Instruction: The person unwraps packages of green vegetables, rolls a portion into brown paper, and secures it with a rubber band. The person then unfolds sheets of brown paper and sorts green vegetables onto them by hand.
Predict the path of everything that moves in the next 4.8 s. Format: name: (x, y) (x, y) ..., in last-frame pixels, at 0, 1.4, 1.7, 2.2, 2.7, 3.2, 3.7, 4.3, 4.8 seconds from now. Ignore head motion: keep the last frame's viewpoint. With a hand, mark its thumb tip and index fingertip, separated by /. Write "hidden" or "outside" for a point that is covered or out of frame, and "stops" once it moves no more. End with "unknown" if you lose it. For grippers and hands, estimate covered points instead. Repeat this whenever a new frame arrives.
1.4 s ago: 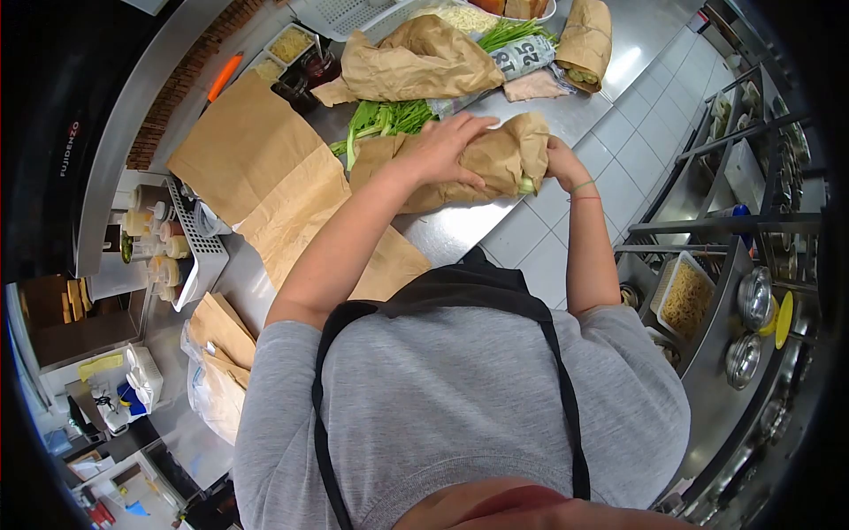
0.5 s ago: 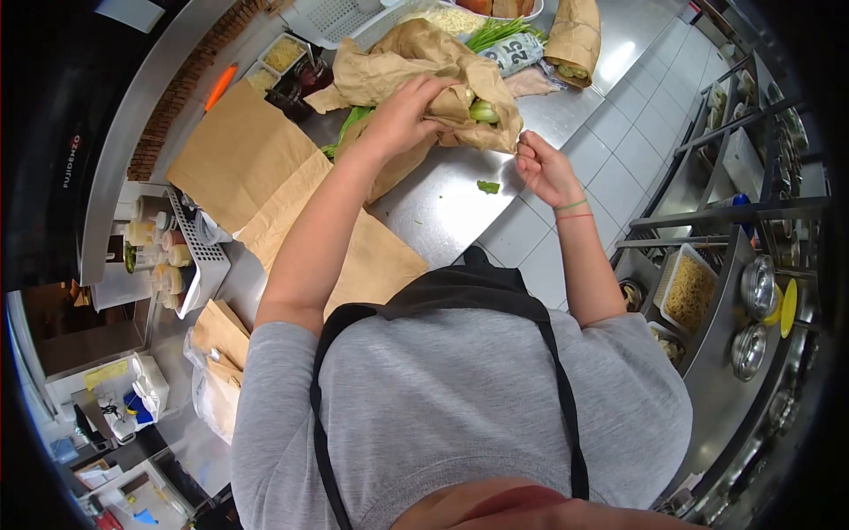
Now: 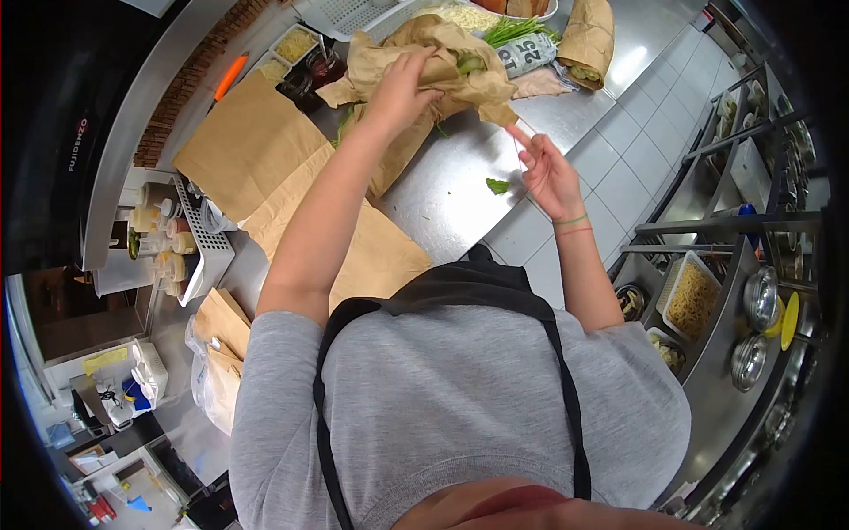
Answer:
crumpled brown paper wrapper: (422, 109) (467, 167) (458, 186) stops
bunch of bok choy: hidden (398, 151) (398, 151) (396, 151) (399, 138) (319, 136) (288, 288) (323, 297) (320, 316)
bunch of bok choy: hidden (463, 101) (463, 101) (458, 101) (454, 100) (435, 92) (424, 69) (456, 116) (336, 291)
left hand: (438, 93)/(433, 52) (494, 229)/(500, 209) (433, 156)/(414, 125) (401, 185)/(384, 120) (382, 169)/(376, 111) (294, 182)/(299, 115) (295, 331)/(260, 291) (318, 335)/(288, 285) (309, 315)/(290, 302)
right hand: (549, 139)/(545, 148) (580, 114)/(565, 109) (505, 151)/(511, 138) (495, 108)/(490, 73) (483, 110)/(463, 58) (469, 103)/(449, 57) (467, 68)/(448, 31) (488, 131)/(459, 72) (374, 286)/(314, 268)

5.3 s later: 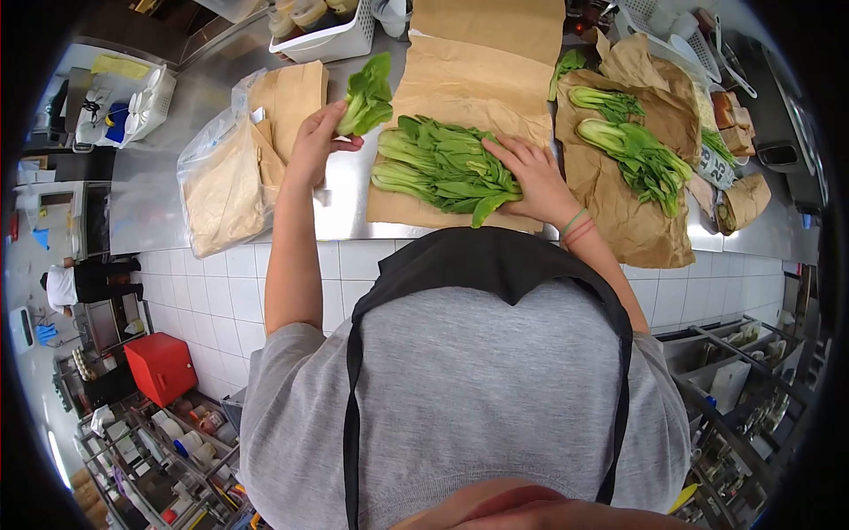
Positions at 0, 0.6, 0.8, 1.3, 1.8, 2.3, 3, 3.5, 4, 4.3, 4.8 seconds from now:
bunch of bok choy: (464, 166) (510, 168) stops
small bok choy head: (366, 98) (538, 80) (580, 65) stops
bok choy head: hidden hidden hidden (652, 175) (643, 151) (574, 111) (454, 101) (395, 89) (451, 142) hidden hidden
leafy bok choy head: hidden hidden hidden hidden hidden hidden hidden (499, 163) (501, 179) (515, 177) (504, 137)
loose bok choy leaf: hidden hidden hidden hidden hidden hidden hidden hidden (524, 125) (551, 132) (603, 103)
left hand: (340, 104)/(358, 111) (464, 137)/(463, 122) (452, 136)/(453, 120) (555, 131)/(555, 114) (649, 194)/(643, 188) (596, 127)/(602, 123) (485, 121)/(477, 102) (385, 112)/(376, 83) (427, 177)/(445, 149) (498, 187)/(495, 138) (555, 187)/(549, 149)
right hand: (505, 206)/(488, 142) (559, 84)/(560, 76) (600, 86)/(615, 73) (663, 210)/(676, 200) (650, 192)/(654, 178) (637, 139)/(637, 135) (645, 96)/(652, 94) (547, 121)/(554, 118) (525, 158)/(529, 159) (545, 162)/(549, 162) (591, 130)/(592, 132)

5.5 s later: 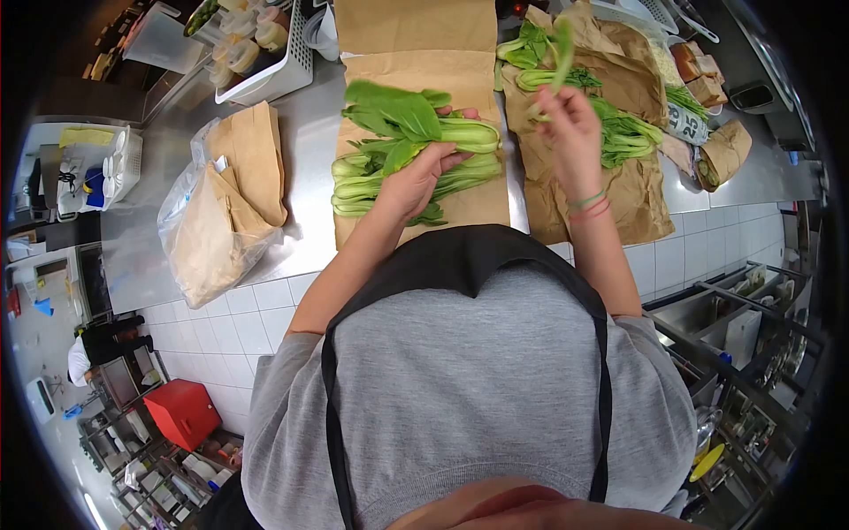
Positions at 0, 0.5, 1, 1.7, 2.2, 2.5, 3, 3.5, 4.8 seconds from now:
leafy bok choy head: (424, 125) (428, 116) (417, 104) (498, 209) (510, 184) (497, 190) stops
bok choy head: hidden hidden hidden (611, 122) (627, 120) (577, 85) (457, 110) (466, 127) (334, 91)
loose bok choy leaf: hidden (460, 79) (559, 92) (576, 73) (576, 73) hidden hidden hidden hidden
left hand: (448, 139)/(453, 107) (468, 143)/(456, 127) (437, 112)/(436, 106) (473, 231)/(487, 190) (487, 198)/(494, 154) (538, 155)/(527, 125) (479, 119)/(483, 116) (495, 129)/(496, 130) (348, 125)/(323, 110)
right hand: (538, 97)/(537, 95) (462, 142)/(468, 123) (520, 117)/(504, 106) (640, 128)/(641, 117) (658, 138)/(667, 135) (608, 118)/(612, 118) (544, 104)/(537, 106) (565, 84)/(556, 96) (612, 109)/(619, 100)

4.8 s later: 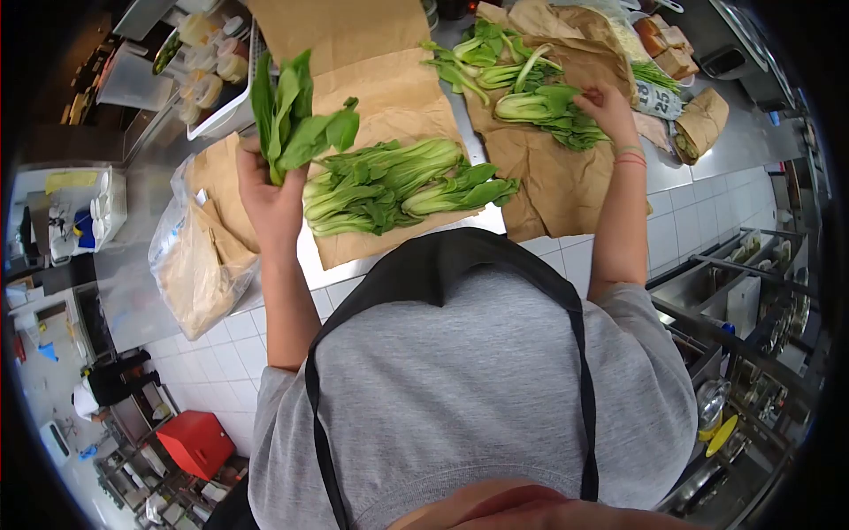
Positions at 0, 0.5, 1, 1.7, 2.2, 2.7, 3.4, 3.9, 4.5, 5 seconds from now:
bok choy head: (292, 119) (443, 157) (377, 182) hidden hidden hidden hidden hidden hidden hidden
large bok choy head: (537, 109) (527, 107) (458, 122) (379, 167) (390, 165) (384, 167) (456, 63) (376, 100) (357, 114) (359, 115)
left hand: (305, 153)/(280, 141) (426, 187)/(412, 157) (386, 168)/(372, 143) (402, 219)/(401, 202) (400, 221)/(402, 212) (401, 224)/(403, 215) (401, 152)/(397, 142) (434, 144)/(436, 125) (405, 140)/(418, 124) (404, 142)/(418, 126)
right hand: (577, 95)/(583, 85) (528, 121)/(518, 95) (505, 101)/(519, 55) (462, 177)/(460, 159) (440, 173)/(430, 135) (434, 175)/(423, 140) (517, 89)/(486, 79) (433, 137)/(440, 109) (426, 150)/(433, 134) (426, 146)/(428, 128)

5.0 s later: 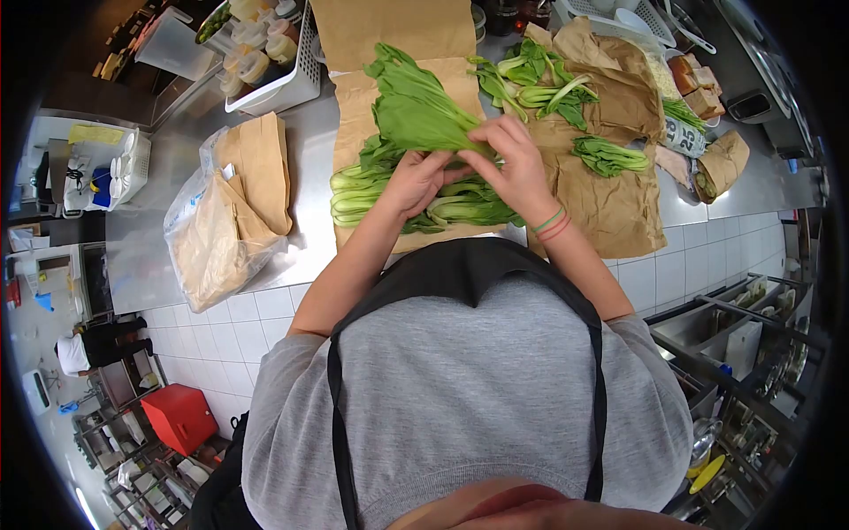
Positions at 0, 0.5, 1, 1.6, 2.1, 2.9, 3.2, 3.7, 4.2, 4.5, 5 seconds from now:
leafy bok choy head: (472, 208) (472, 208) (472, 208) (472, 208) (472, 208) (472, 208) (472, 208) (472, 208) (470, 208) (476, 211) (533, 145)
large bok choy head: (424, 109) (347, 97) (406, 90) (472, 165) (530, 81) (549, 83) (548, 86) (506, 97) (460, 147) (461, 138) (461, 138)
loose bok choy leaf: (444, 117) (573, 26) (520, 61) stops
left hand: (446, 145)/(461, 133) (359, 108)/(374, 97) (436, 132)/(436, 108) (422, 116)/(432, 100) (451, 165)/(457, 138) (443, 132)/(448, 116) (435, 154)/(448, 138) (467, 168)/(476, 152) (455, 143)/(462, 126) (456, 208)/(452, 196) (473, 158)/(461, 145)
right hand: (469, 151)/(474, 134) (569, 49)/(596, 23) (444, 151)/(446, 72) (512, 206)/(499, 146) (546, 136)/(555, 77) (565, 133)/(581, 83) (562, 132)/(577, 84) (521, 138)/(534, 95) (469, 225)/(466, 200) (490, 228)/(485, 209) (488, 164)/(495, 134)

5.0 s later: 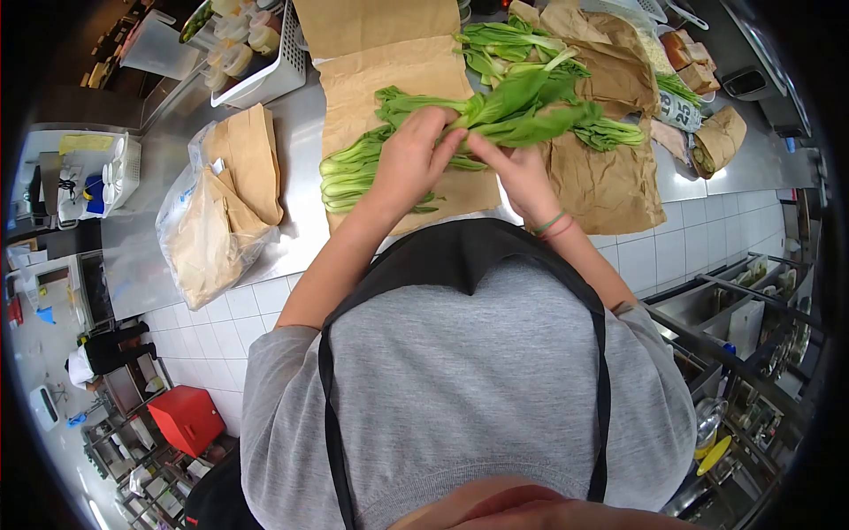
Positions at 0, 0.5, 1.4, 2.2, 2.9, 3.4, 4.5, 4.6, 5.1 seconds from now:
small bok choy head: hidden hidden hidden hidden hidden hidden (538, 34) (556, 59) (557, 109)
leafy bok choy head: (520, 113) (564, 98) (447, 195) stops
small bok choy head: (609, 132) (609, 132) (618, 94) (445, 56) stops
slender bok choy head: (544, 73) (544, 73) (544, 73) (541, 71) (581, 66) (487, 85) (450, 128) stops
loose bok choy leaf: (504, 37) (504, 37) (504, 37) (504, 37) (504, 37) (504, 37) (568, 11) (595, 29) (580, 149)
left hand: (460, 133)/(447, 120) (352, 101)/(356, 106) (490, 45)/(474, 19) (373, 56)/(362, 28) (422, 76)/(424, 53) (488, 133)/(472, 101) unknown
right hand: (476, 137)/(482, 108) (541, 103)/(526, 103) (629, 126)/(639, 113) (531, 73)/(527, 50) (602, 60)/(612, 45) (526, 93)/(518, 85) (559, 41)/(560, 30) (581, 60)/(580, 46) (582, 114)/(588, 104)

